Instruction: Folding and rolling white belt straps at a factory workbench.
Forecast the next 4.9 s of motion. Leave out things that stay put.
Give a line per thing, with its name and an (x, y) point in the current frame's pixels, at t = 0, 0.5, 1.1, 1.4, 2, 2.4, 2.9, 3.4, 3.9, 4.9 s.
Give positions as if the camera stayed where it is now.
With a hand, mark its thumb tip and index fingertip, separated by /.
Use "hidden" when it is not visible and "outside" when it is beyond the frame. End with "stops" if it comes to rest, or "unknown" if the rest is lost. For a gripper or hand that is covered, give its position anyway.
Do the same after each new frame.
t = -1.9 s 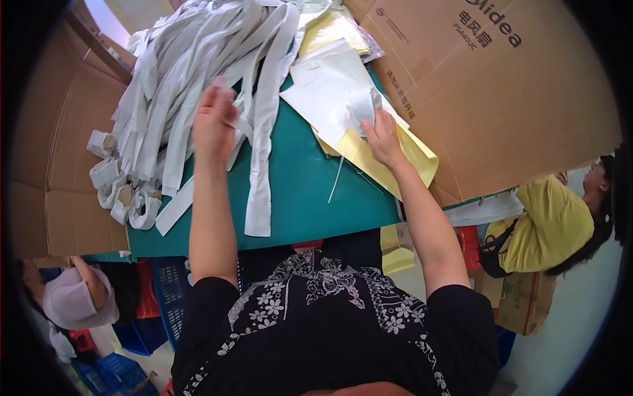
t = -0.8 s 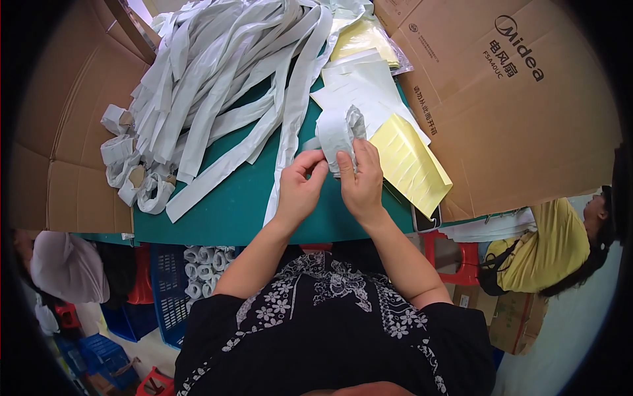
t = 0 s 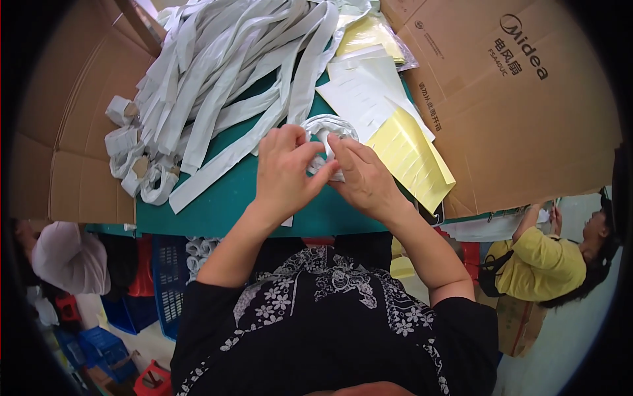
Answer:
white belt strap: (329, 142) (329, 154) (327, 198) (328, 191) (308, 189) (116, 102) (107, 131) stops
white belt strap: (304, 87) (304, 87) (304, 87) (304, 87) (304, 87) (304, 87) (304, 87) (310, 111) (312, 116) (323, 165)
white sticker strip: (331, 149) (341, 157) hidden hidden hidden hidden hidden hidden hidden hidden
left hand: (331, 165)/(321, 149) (327, 184)/(331, 166) (310, 200)/(324, 181) (313, 199)/(326, 177) (297, 181)/(304, 158) (127, 119)/(109, 98) (250, 168)/(251, 143) (295, 170)/(290, 151) (310, 188)/(314, 186) (310, 194)/(318, 177)
right hand: (332, 176)/(336, 129) (334, 179)/(340, 120) (331, 175)/(315, 177) (329, 170)/(317, 179) (309, 171)/(298, 172) (344, 159)/(343, 151) (304, 142)/(314, 147) (312, 117)/(305, 126) (316, 135)/(308, 130) (327, 176)/(315, 176)

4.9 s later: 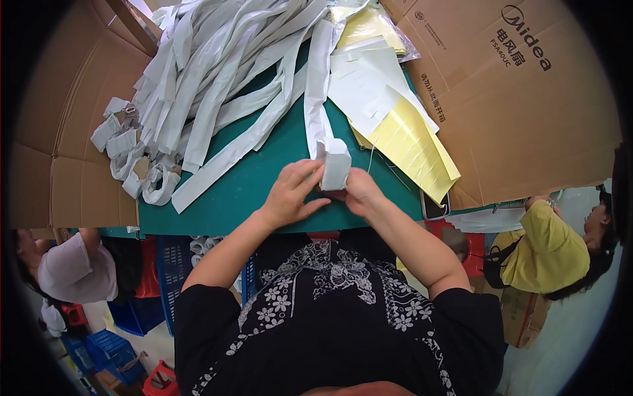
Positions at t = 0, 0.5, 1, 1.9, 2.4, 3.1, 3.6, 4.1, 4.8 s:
white belt strap: (330, 158) (329, 171) (339, 166) (319, 195) (345, 180) (442, 99) (418, 114) (413, 116) (375, 108)
white sticker strip: hidden hidden hidden hidden hidden hidden (375, 116) (275, 107) (366, 159)
left hand: (316, 189)/(323, 171) (323, 192)/(324, 189) (326, 195)/(325, 167) (324, 174)/(331, 176) (331, 173)/(338, 166) (383, 116)/(369, 112) (381, 112)/(376, 111) (269, 83)/(277, 79) (347, 141)/(340, 144)
right hand: (332, 169)/(320, 169) (338, 158)/(322, 149) (334, 157)/(324, 157) (336, 179)/(328, 164) (355, 172)/(360, 153) (428, 119)/(432, 110) (405, 133)/(411, 127) (406, 134)/(411, 123) (386, 129)/(385, 112)

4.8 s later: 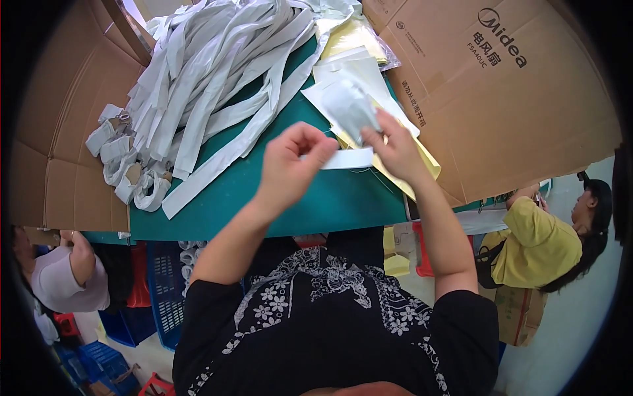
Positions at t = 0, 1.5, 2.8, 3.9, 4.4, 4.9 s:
white belt strap: (351, 109) (301, 169) (310, 171) (314, 203) (323, 205) (399, 241)
white sticker strip: (346, 158) (322, 177) (314, 189) (317, 204) hidden hidden
left hand: (327, 142)/(321, 144) (313, 205)/(317, 164) (306, 189)/(317, 182) (306, 210)/(315, 195) (311, 215)/(309, 207) (275, 164)/(261, 150)
right hand: (367, 131)/(366, 116) (318, 195)/(322, 158) (324, 190)/(319, 135) (320, 185)/(314, 200) (318, 197)/(315, 208) (408, 249)/(403, 245)

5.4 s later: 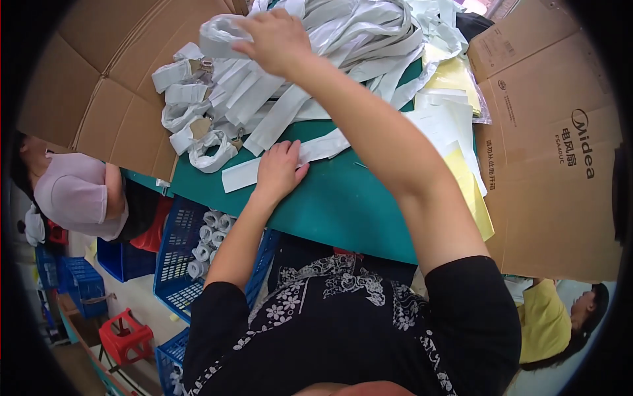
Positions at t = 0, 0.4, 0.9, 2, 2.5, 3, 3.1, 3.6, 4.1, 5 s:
white belt strap: (226, 37) (216, 58) stops
white belt strap: (326, 147) (367, 146) (391, 169) (352, 159) (350, 155) (366, 154) (366, 157) (361, 152) (392, 98) (393, 135)
left hand: (302, 163)/(297, 148) (341, 178)/(350, 183) (354, 202)/(360, 198) (293, 214)/(293, 195) (281, 214)/(280, 209) (283, 220)/(282, 214) (281, 222)/(279, 217) (275, 257)/(277, 247) (249, 271)/(250, 267) (342, 222)/(345, 214)
right hand: (242, 54)/(247, 39) (365, 165)/(355, 178) (377, 177)/(371, 180) (383, 116)/(374, 114) (387, 118)/(377, 114) (382, 133)/(374, 130) (381, 135)/(372, 133) (367, 128)/(354, 128) (432, 37)/(415, 34) (385, 179)/(390, 204)

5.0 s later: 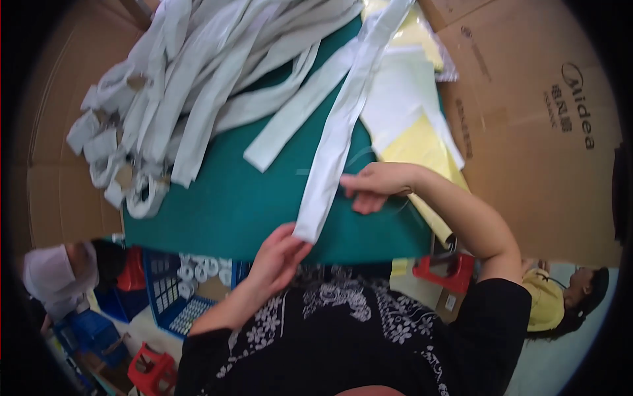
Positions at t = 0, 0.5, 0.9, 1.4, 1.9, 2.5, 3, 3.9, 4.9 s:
white belt strap: (341, 124) (340, 206) (346, 207) (334, 201) (353, 166) (333, 193) (335, 180) (326, 206) (351, 180)
left hand: (299, 236)/(302, 223) (317, 230)/(344, 231) (345, 219)/(344, 222) (341, 176)/(350, 188) (326, 208)/(330, 182) (334, 213)/(333, 202) (325, 218)/(328, 196) (325, 190)/(330, 197) (332, 169)/(336, 169)
right hand: (341, 177)/(354, 200) (343, 186)/(325, 185) (359, 157)/(344, 151) (341, 209)/(334, 197) (348, 172)/(331, 171) (337, 186)/(328, 156) (338, 179)/(323, 182) (331, 198)/(317, 177) (350, 213)/(363, 181)

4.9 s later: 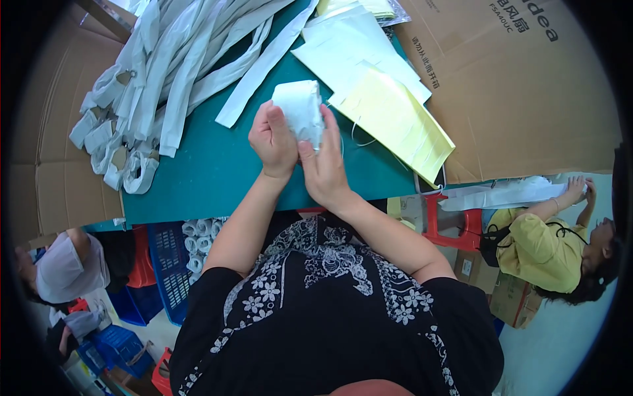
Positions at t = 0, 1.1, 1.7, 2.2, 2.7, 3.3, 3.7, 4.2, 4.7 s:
white belt strap: (299, 111) (386, 75) (389, 110) (401, 149) (371, 194) (321, 159) (302, 158) (304, 141) (279, 168)
yellow sticker backing sheet: (398, 124) (398, 124) (397, 163) (363, 196) (402, 243) hidden hidden hidden hidden
white sticker strip: hidden (353, 69) (176, 137) (304, 202) (252, 173) (317, 188) (313, 184) (307, 178) (300, 172)
left hand: (276, 102)/(285, 105) (358, 76)/(346, 77) (170, 116)/(178, 105) (323, 185)/(330, 192) (252, 154)/(267, 163) (327, 182)/(325, 205) (313, 180)/(308, 197) (296, 174)/(294, 167) (294, 200)/(297, 163)
right hand: (302, 140)/(314, 114) (391, 82)/(392, 74) (397, 116)/(397, 100) (417, 167)/(409, 137) (371, 192)/(382, 191) (341, 184)/(338, 163) (318, 174)/(312, 159) (310, 179)/(313, 163) (297, 198)/(300, 177)

